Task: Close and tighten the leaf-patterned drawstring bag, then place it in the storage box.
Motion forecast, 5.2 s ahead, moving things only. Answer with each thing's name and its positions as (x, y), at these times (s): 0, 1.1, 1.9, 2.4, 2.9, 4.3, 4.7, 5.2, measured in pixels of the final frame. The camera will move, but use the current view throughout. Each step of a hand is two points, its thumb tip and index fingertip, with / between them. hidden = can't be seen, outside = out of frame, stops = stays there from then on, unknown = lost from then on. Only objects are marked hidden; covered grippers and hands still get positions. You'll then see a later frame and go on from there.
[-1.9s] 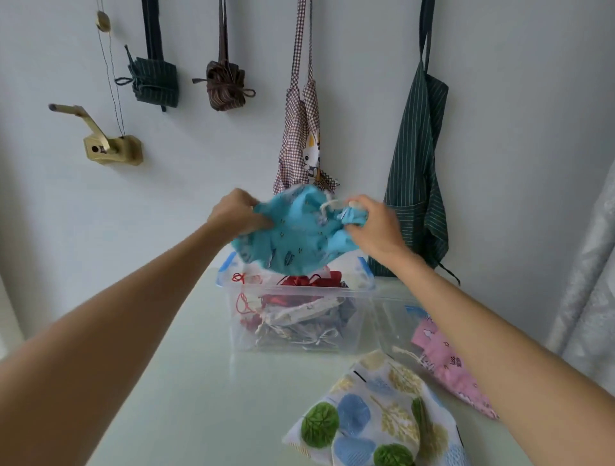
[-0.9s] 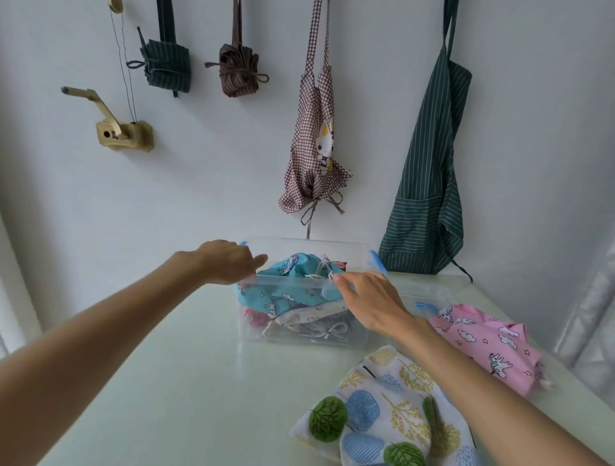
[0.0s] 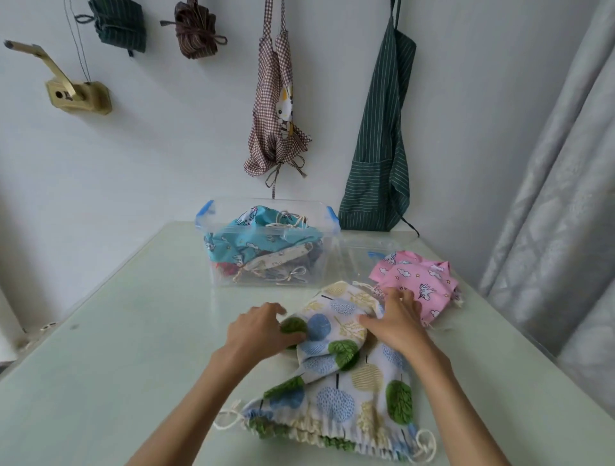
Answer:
leaf-patterned drawstring bag: (338, 370) (306, 343) (313, 341) (308, 346) (308, 345) (301, 309) (314, 330) (319, 339)
left hand: (306, 329)/(284, 310) (221, 406)/(211, 407) (242, 402)/(233, 366) (257, 414)/(241, 425) (237, 399)/(236, 365) (269, 231)/(283, 229) (334, 293)/(338, 311) (352, 302)/(362, 329)
right hand: (356, 313)/(382, 288) (384, 416)/(391, 422) (386, 409)/(383, 383) (343, 405)/(352, 406) (332, 421)/(341, 428) (322, 300)/(322, 304) (347, 278)/(367, 305) (355, 258)/(344, 261)

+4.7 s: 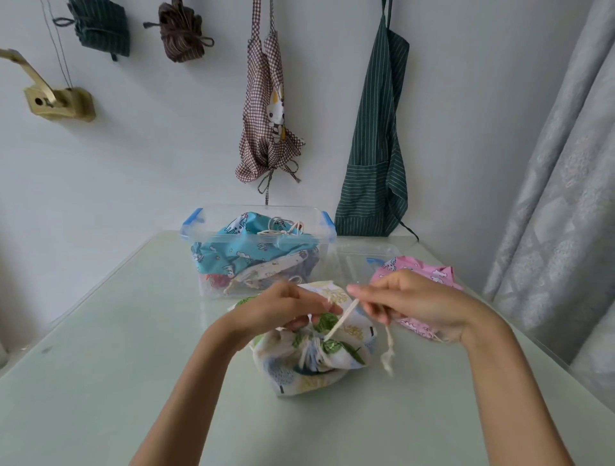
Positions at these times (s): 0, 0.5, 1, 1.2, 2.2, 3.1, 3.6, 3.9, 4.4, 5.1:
leaf-patterned drawstring bag: (309, 348) (315, 357) (313, 350) (310, 342) (307, 339) (308, 332) (311, 330) (313, 327) (314, 326) (306, 329)
left hand: (330, 305)/(336, 324) (350, 315)/(362, 345) (322, 291)/(332, 309) (313, 284)/(323, 288) (320, 285)/(318, 276) (316, 263)/(327, 270) (305, 254)/(321, 276) (312, 251)/(332, 269) (314, 249)/(333, 266) (281, 245)/(298, 266)
right hand: (344, 288)/(368, 319) (352, 265)/(341, 269) (352, 274)/(347, 286) (340, 299)/(333, 311) (319, 298)/(305, 300) (336, 272)/(322, 275) (331, 266)/(332, 282) (342, 261)/(333, 264) (350, 258)/(344, 268) (375, 283)/(379, 298)

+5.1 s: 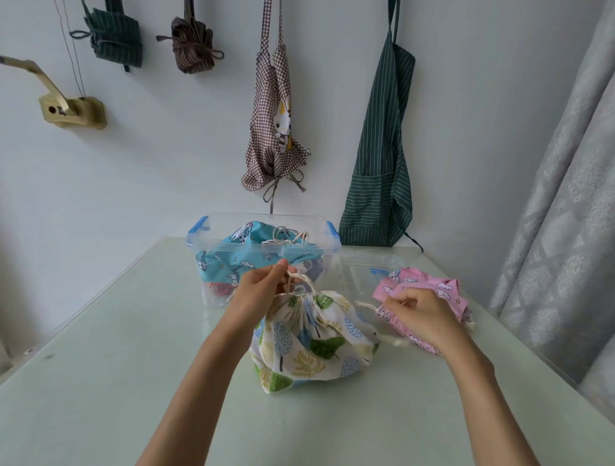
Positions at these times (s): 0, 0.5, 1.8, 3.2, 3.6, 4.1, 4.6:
leaf-patterned drawstring bag: (310, 341) (310, 350) (316, 335) (321, 361) (321, 361) stops
left hand: (286, 256)/(304, 277) (302, 260)/(318, 279) (296, 263)/(309, 271) (344, 308)/(336, 337) (339, 301)/(337, 332) (328, 305)/(333, 303) (330, 315)/(329, 299)
right hand: (380, 296)/(385, 312) (318, 306)/(313, 306) (345, 270)/(338, 291) (356, 326)/(336, 311) (356, 283)/(348, 300) (346, 322)/(347, 333) (328, 315)/(319, 318)

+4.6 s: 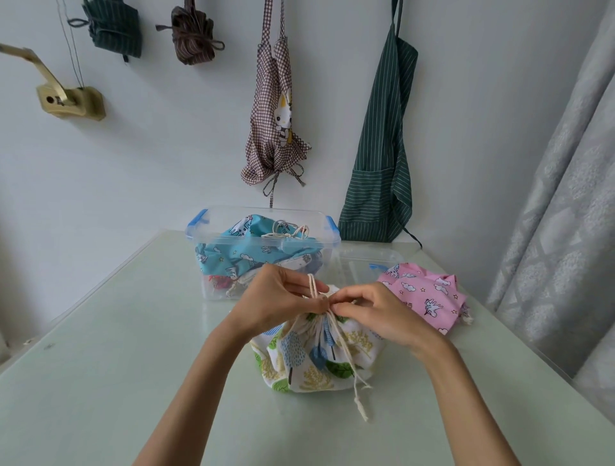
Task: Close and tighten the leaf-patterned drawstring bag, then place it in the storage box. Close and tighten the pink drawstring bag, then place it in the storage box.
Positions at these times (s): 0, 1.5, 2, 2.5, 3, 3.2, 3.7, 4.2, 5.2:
leaf-patterned drawstring bag: (315, 351) (315, 336) (314, 336) (305, 332) (306, 272) (290, 168) (273, 215) (279, 219) (274, 225)
pink unicorn drawstring bag: (423, 298) (423, 298) (423, 298) (423, 298) (423, 298) (423, 298) (423, 298) (423, 298) (457, 260)
left hand: (329, 308)/(328, 292) (318, 294)/(314, 304) (325, 291)/(320, 300) (275, 304)/(260, 305) (280, 275)/(285, 251) (270, 171)/(267, 146) (264, 205)/(267, 184) (258, 215)/(263, 210) (387, 236)/(394, 247)
right hand: (327, 308)/(318, 310) (339, 279)/(332, 290) (365, 246)/(367, 284) (329, 337)/(345, 280) (332, 272)/(320, 251) (321, 174)/(316, 153) (288, 219)/(283, 202) (297, 228)/(292, 224) (458, 254)/(455, 256)

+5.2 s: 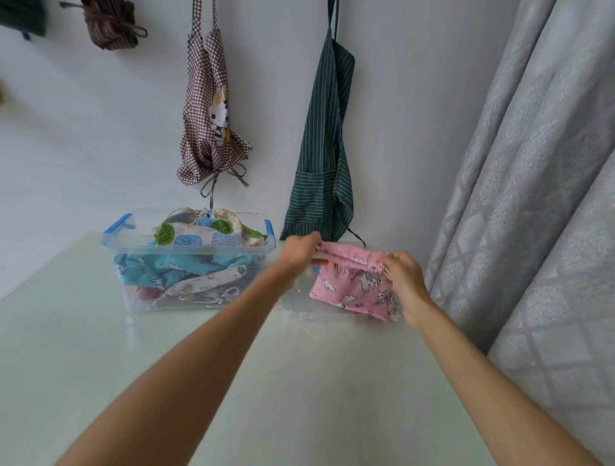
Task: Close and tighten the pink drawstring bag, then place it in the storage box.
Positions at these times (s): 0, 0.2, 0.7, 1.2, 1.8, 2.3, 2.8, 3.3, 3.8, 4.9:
pink unicorn drawstring bag: (351, 279) (323, 252) (237, 404) (232, 404) (234, 395) (225, 360) (228, 338) (229, 340) (229, 351) (225, 346)
left hand: (316, 243)/(322, 254) (286, 221)/(291, 228) (192, 416)/(194, 411) (147, 406)/(150, 406) (196, 416)/(193, 421) (221, 329)/(221, 335) (204, 290)/(213, 290) (228, 283)/(239, 279) (213, 297)/(217, 299) (223, 276)/(234, 268)
right hand: (381, 259)/(378, 261) (356, 239)/(355, 241) (275, 410)/(279, 407) (310, 409)/(308, 413) (287, 416)/(287, 398) (254, 349)/(255, 359) (256, 316)/(255, 320) (265, 342)/(269, 348) (262, 327)/(261, 342) (268, 338)/(266, 352)

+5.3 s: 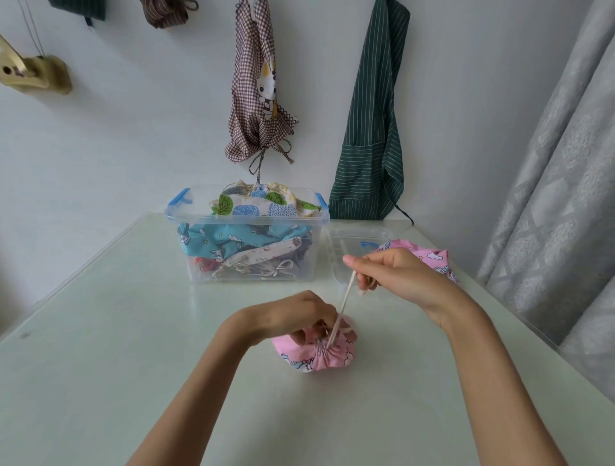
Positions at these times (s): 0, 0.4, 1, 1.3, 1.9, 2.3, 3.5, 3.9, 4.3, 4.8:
pink unicorn drawstring bag: (315, 349) (319, 342) (309, 329) (318, 327) (313, 315) (320, 318) (322, 313) (321, 307) (321, 310) (320, 315)
left hand: (342, 319)/(348, 348) (350, 306)/(354, 330) (327, 276)/(335, 300) (335, 274)/(346, 294) (327, 283)/(324, 270) (318, 279)/(317, 271) (313, 250)/(322, 257) (308, 242)/(322, 244) (297, 248)/(306, 256) (297, 240)/(315, 239)
right hand: (340, 256)/(356, 285) (343, 254)/(329, 237) (347, 283)/(346, 289) (350, 258)/(350, 271) (336, 271)/(327, 276) (326, 299)/(325, 293) (341, 254)/(359, 280) (371, 219)/(369, 234) (378, 239)/(385, 255) (359, 254)/(369, 267)

